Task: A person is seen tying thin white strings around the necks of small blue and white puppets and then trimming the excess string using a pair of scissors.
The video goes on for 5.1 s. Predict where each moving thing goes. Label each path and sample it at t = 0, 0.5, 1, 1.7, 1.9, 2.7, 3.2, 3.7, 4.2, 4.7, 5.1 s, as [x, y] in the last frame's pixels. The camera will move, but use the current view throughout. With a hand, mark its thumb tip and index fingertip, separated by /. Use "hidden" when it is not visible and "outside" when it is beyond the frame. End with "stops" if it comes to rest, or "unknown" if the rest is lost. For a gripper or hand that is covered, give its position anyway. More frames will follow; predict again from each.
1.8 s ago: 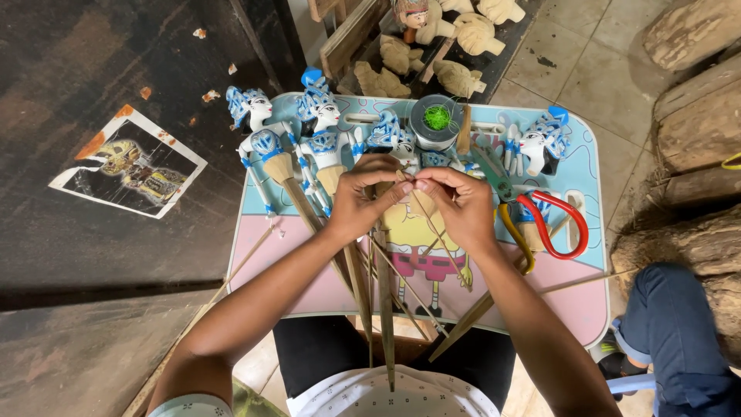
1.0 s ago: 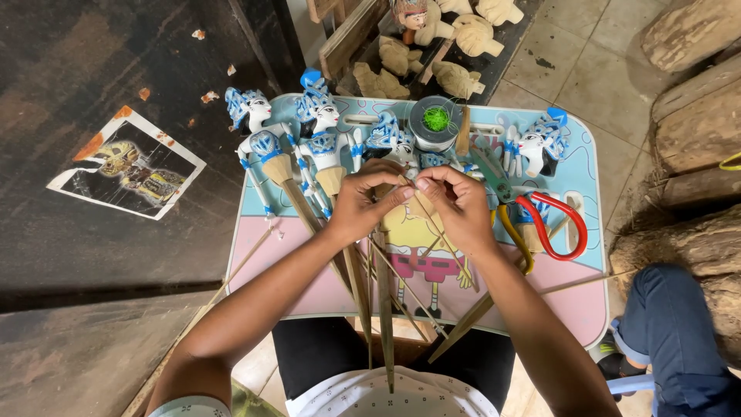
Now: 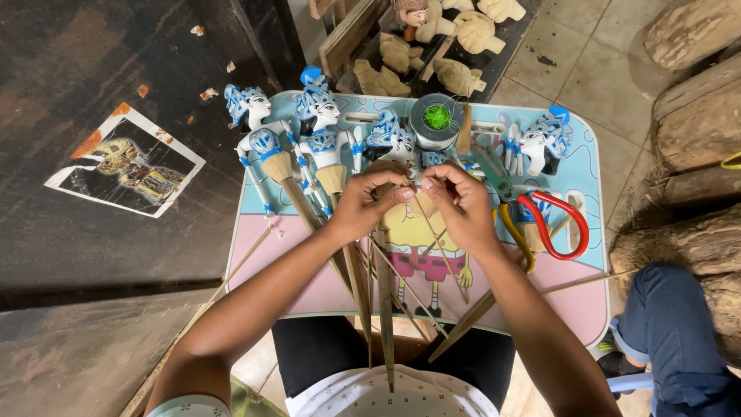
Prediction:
blue and white jointed puppet arm: hidden hidden hidden hidden hidden hidden hidden hidden hidden [399, 189] [384, 203]
left hand: [413, 194]/[404, 194] [413, 193]/[404, 195] [413, 194]/[404, 198] [413, 193]/[405, 199] [414, 194]/[406, 200] [416, 196]/[406, 200] [415, 196]/[408, 200] [417, 200]/[409, 200] [415, 194]/[412, 196] [403, 177]/[403, 189] [371, 163]/[382, 175]
right hand: [425, 177]/[420, 179] [426, 180]/[423, 182] [425, 182]/[422, 184] [420, 185]/[418, 185] [420, 182]/[416, 183] [418, 182]/[415, 183] [415, 182]/[414, 182] [413, 188]/[412, 175] [414, 187]/[414, 174] [415, 189]/[414, 179] [422, 191]/[417, 187]

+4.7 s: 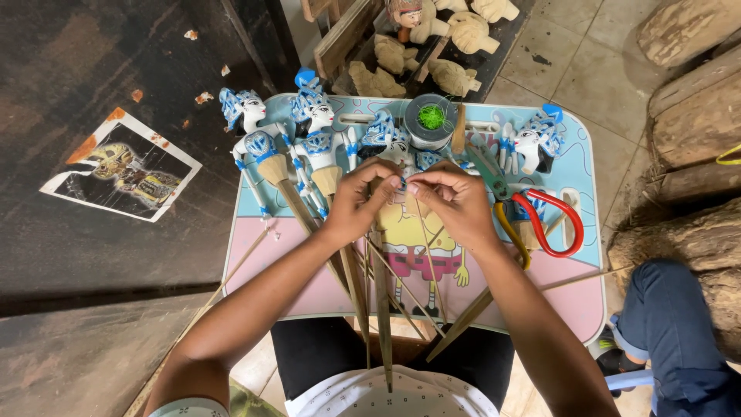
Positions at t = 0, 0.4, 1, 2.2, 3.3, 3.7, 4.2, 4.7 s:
thin wooden puppet rod: [427, 249] [428, 252] [427, 252] [424, 253] [443, 249] [426, 254] [439, 242] [438, 241]
blue and white jointed puppet arm: [394, 189] [379, 203] [374, 207] [373, 203] [371, 212] [369, 213] stops
thin white string: [406, 181] [426, 184] [415, 183] [418, 182] [412, 187] [416, 183] [421, 177] [431, 169]
left hand: [397, 177]/[398, 189] [365, 163]/[376, 175] [367, 164]/[385, 175] [409, 196]/[407, 178] [411, 197]/[409, 188] [407, 192]/[411, 188] [403, 188]/[409, 189] [399, 186]/[405, 187]
right hand: [409, 189]/[409, 179] [416, 190]/[412, 186] [414, 183]/[408, 177] [450, 164]/[447, 170] [468, 162]/[464, 166] [472, 161]/[469, 163] [453, 158]/[456, 147] [479, 146]/[493, 137]

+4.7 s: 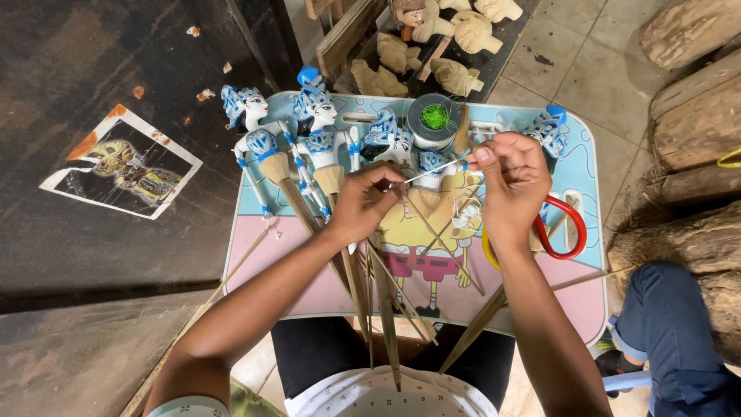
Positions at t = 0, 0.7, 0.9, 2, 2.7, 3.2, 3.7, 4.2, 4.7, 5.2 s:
thin wooden puppet rod: [441, 242] [436, 232] [436, 228] [438, 223] [437, 219] [438, 218] [440, 219] [438, 226] [441, 233] [439, 242]
blue and white jointed puppet arm: [367, 211] [365, 214] [364, 215] [367, 214] [370, 212] [371, 209] [371, 210] [374, 214] [373, 224] [367, 227]
thin white string: [434, 169] [402, 179] [399, 180] [408, 171] [405, 173] [410, 170] [387, 165] [405, 181] stops
left hand: [402, 187]/[408, 187] [391, 178]/[399, 186] [388, 175]/[398, 185] [380, 170]/[389, 178] [379, 169]/[388, 175] [379, 168]/[389, 175] [377, 168]/[387, 174] [394, 182]/[400, 184] [402, 188]/[409, 190] [403, 187]/[410, 187]
right hand: [483, 147]/[497, 138] [472, 164]/[467, 137] [472, 156]/[460, 144] [432, 174]/[433, 167] [433, 184]/[432, 181] [449, 171]/[449, 166] [521, 141]/[522, 136] [463, 168]/[440, 152] [413, 185]/[410, 186] [418, 185]/[418, 189]

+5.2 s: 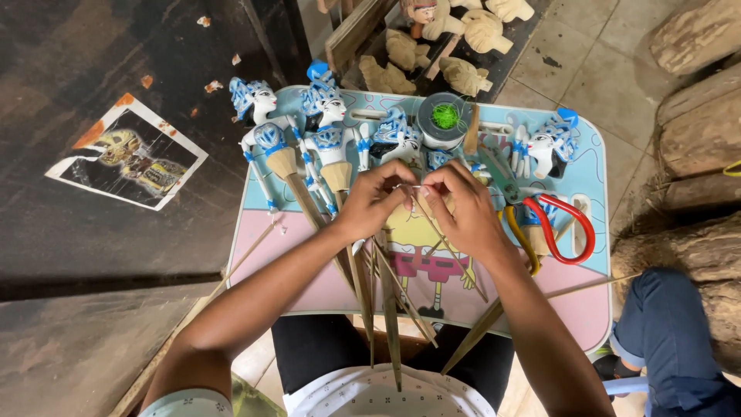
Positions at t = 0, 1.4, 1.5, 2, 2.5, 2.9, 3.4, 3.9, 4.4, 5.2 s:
thin wooden puppet rod: [447, 243] [459, 235] [462, 235] [458, 235] [457, 230] [457, 228] hidden hidden hidden hidden
blue and white jointed puppet arm: [374, 227] [388, 225] [391, 221] [392, 218] [395, 216] [399, 219] [398, 222] [398, 223] stops
left hand: [412, 188]/[419, 187] [411, 192]/[411, 191] [411, 196]/[409, 194] [416, 200]/[412, 199] [415, 199]/[411, 200] [413, 193]/[412, 197] [406, 182]/[409, 181] [418, 188]/[409, 184] [410, 187]/[409, 189] [413, 185]/[412, 184]
right hand: [427, 185]/[427, 189] [429, 195]/[426, 194] [430, 193]/[432, 194] [423, 192]/[439, 187] [417, 189]/[418, 182] [422, 187]/[414, 183] [421, 184]/[419, 180] [424, 184]/[420, 181] [423, 184]/[418, 177] [425, 185]/[419, 185]

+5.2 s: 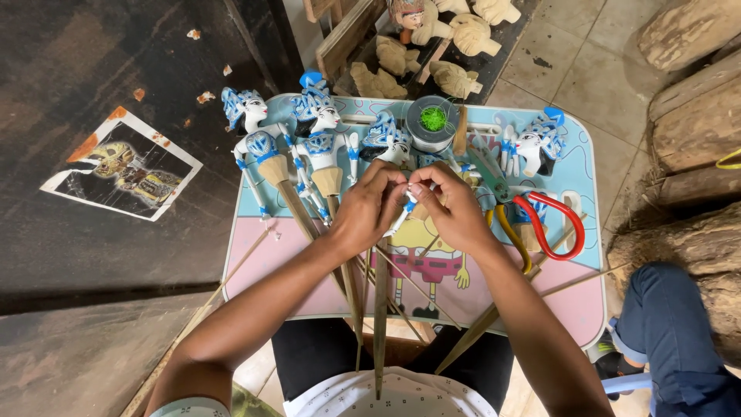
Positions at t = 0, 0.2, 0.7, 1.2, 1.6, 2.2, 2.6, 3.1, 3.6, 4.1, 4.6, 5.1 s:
thin wooden puppet rod: hidden hidden hidden hidden [445, 226] hidden hidden hidden [457, 244] [450, 250] [454, 254] [455, 256]
blue and white jointed puppet arm: [394, 228] [394, 229] [390, 232] [387, 230] [390, 231] [389, 233] [390, 232] [387, 231] [386, 230] [376, 231] [382, 236] [381, 237]
left hand: [404, 186]/[403, 185] [403, 187]/[401, 187] [399, 184]/[404, 191] [400, 181]/[406, 189] [401, 189]/[404, 189] [401, 190]/[405, 190] [400, 189]/[405, 189] [400, 187]/[404, 187] [402, 185]/[404, 185] [401, 184]/[401, 186] [410, 199]/[412, 187] [411, 201]/[415, 186]
right hand: [415, 185]/[409, 185] [415, 185]/[409, 185] [407, 190]/[405, 187] [409, 184]/[405, 187] [420, 186]/[421, 179] [417, 192]/[409, 188] [423, 196]/[413, 197] [425, 203]/[413, 202] [431, 206]/[409, 197] [433, 210]/[406, 193] [418, 202]/[411, 190] [422, 203]/[415, 199]

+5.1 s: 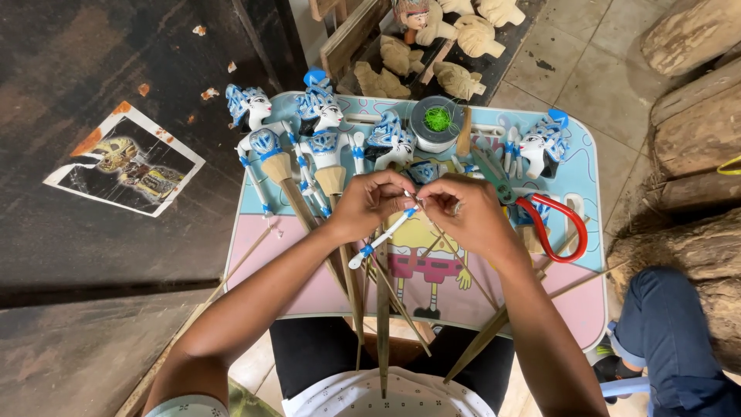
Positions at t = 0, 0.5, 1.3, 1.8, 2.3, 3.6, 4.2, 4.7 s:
scissors with red and yellow handles: [516, 205] [516, 205] [516, 205] [516, 205] [516, 205] [514, 206] [512, 204] [474, 205]
thin wooden puppet rod: [457, 257] [449, 262] [447, 263] [445, 263] [417, 264] [422, 260] stops
blue and white jointed puppet arm: [384, 236] [381, 234] [381, 231] [378, 233] [365, 230] [362, 232] [360, 234] [356, 234]
thin white string: [413, 197] [415, 197] [437, 200] [432, 197] [426, 193] [400, 188] [408, 185] [415, 164]
left hand: [414, 202]/[419, 187] [414, 201]/[416, 186] [417, 204]/[417, 183] [416, 199]/[414, 184] [411, 195]/[413, 196] [403, 193]/[409, 194] stops
right hand: [426, 204]/[419, 199] [429, 201]/[419, 199] [427, 203]/[421, 200] [422, 202]/[415, 196] [424, 195]/[416, 194] [501, 195]/[504, 171] [493, 194]/[504, 163] [463, 191]/[459, 156]

